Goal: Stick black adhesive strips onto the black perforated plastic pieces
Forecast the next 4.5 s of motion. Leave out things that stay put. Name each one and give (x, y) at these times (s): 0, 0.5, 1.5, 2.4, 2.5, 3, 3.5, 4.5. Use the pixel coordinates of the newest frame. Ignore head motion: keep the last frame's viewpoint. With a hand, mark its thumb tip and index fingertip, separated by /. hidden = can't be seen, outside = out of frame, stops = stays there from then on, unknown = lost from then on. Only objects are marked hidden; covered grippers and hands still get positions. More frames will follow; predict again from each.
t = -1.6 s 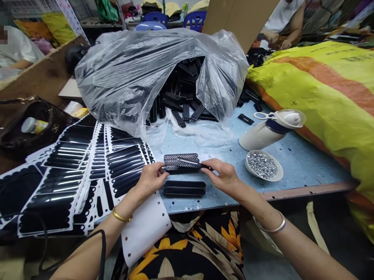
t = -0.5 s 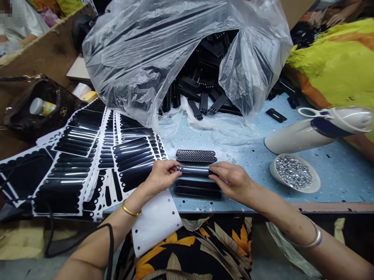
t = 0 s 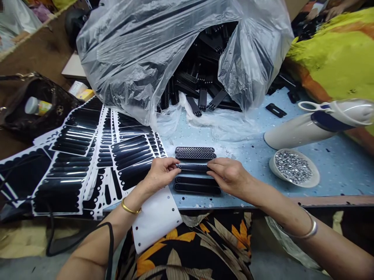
thin black pick tool: hidden hidden hidden hidden hidden hidden (256, 176) (240, 169)
black perforated plastic piece: (193, 170) (194, 169) (195, 170) (198, 171) (198, 171) (199, 171) (200, 172) (203, 174)
right hand: (208, 170)/(205, 172) (207, 171)/(203, 172) (210, 170)/(206, 173) (209, 170)/(210, 176) (209, 170)/(210, 176) (209, 170)/(204, 169) (211, 172)/(204, 169) (237, 169)/(231, 169)

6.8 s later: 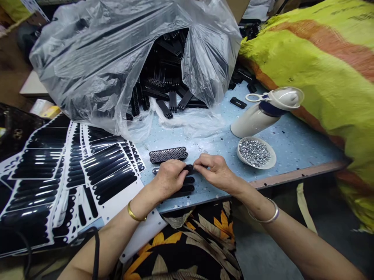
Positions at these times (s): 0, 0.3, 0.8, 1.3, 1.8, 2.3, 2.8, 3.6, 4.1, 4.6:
left hand: (185, 170)/(185, 173) (185, 170)/(186, 174) (186, 170)/(187, 172) (156, 168)/(157, 169) (158, 170)/(161, 169) (158, 170)/(161, 170) (159, 170)/(161, 170) (159, 170)/(160, 170) (157, 168)/(160, 170) (177, 166)/(166, 168)
right hand: (195, 165)/(194, 171) (208, 159)/(201, 160) (191, 166)/(192, 170) (189, 165)/(192, 168) (186, 164)/(191, 169) (189, 164)/(194, 170) (188, 163)/(193, 169) (188, 161)/(196, 167) (183, 161)/(190, 171) (183, 163)/(189, 171)

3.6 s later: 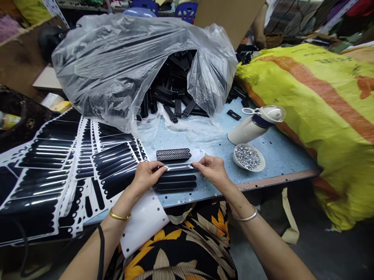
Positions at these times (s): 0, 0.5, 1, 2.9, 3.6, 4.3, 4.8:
black adhesive strip: hidden hidden hidden (133, 186) (117, 195) (148, 177) (182, 159)
white backing sheet with black strips: (132, 197) (132, 197) (132, 197) (139, 191) (133, 199) (123, 195) (131, 191)
left hand: (165, 167)/(166, 168) (164, 166)/(165, 168) (182, 165)/(170, 167) (119, 195)/(118, 194) (114, 203)/(116, 205) (95, 194)/(96, 187) (143, 166)/(145, 175)
right hand: (192, 161)/(199, 167) (187, 161)/(193, 170) (187, 163)/(191, 171) (209, 165)/(209, 162) (113, 203)/(122, 201) (161, 171)/(161, 179) (206, 165)/(200, 160)

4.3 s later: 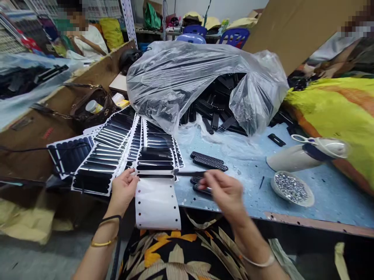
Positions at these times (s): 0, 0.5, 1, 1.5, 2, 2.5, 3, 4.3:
black adhesive strip: (190, 174) (227, 167) (220, 165) (217, 167) (210, 165) (207, 167) stops
white backing sheet with black strips: (156, 185) (165, 183) stops
left hand: (142, 176)/(140, 170) (190, 163)/(186, 172) (213, 159)/(204, 164) (206, 166)/(199, 168) (195, 165)/(198, 162) stops
right hand: (204, 172)/(202, 179) (254, 177)/(246, 172) (237, 173)/(234, 166) (232, 171)/(228, 173) (228, 170)/(224, 170) (220, 170)/(217, 172) stops

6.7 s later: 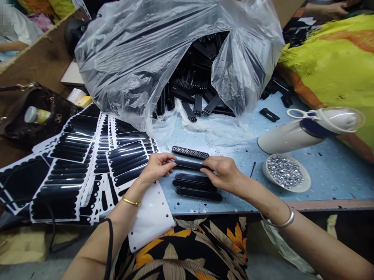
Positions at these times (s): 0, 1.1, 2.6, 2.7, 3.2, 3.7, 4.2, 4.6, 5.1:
left hand: (178, 165)/(177, 161) (181, 160)/(177, 161) (181, 163)/(179, 162) (182, 163)/(179, 162) (181, 162)/(179, 164) (179, 162)/(179, 163) (180, 162)/(179, 163) (178, 161)/(179, 164) (149, 159)/(153, 153)
right hand: (202, 168)/(202, 170) (202, 168)/(203, 171) (204, 169)/(198, 167) (205, 170)/(199, 167) (218, 166)/(214, 165) (206, 161)/(214, 173) (208, 162)/(211, 170) (195, 161)/(205, 167) (223, 153)/(220, 168)

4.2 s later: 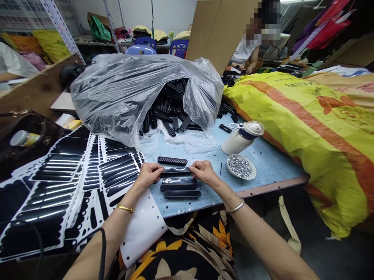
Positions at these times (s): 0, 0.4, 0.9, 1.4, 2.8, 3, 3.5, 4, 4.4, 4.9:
black adhesive strip: hidden hidden hidden hidden (126, 201) (125, 199) (135, 191) (197, 175) (194, 166) (175, 161)
white backing sheet with black strips: (132, 203) (132, 203) (132, 203) (137, 201) (132, 222) (131, 223) (121, 221) (98, 153) (101, 164) (101, 164)
left hand: (165, 169)/(164, 171) (164, 169)/(165, 172) (139, 167)/(142, 162) (107, 202)/(109, 200) (117, 207)/(119, 208) (119, 208)/(122, 209) (101, 190)/(107, 194) (74, 148)/(71, 148) (100, 144)/(98, 143) (165, 156)/(160, 162)
right hand: (188, 167)/(191, 173) (178, 168)/(186, 173) (194, 155)/(196, 168) (135, 209)/(134, 208) (123, 206)/(126, 202) (119, 201)/(131, 206) (140, 189)/(145, 190) (206, 176)/(205, 172) (208, 172)/(204, 169) (199, 164)/(196, 160)

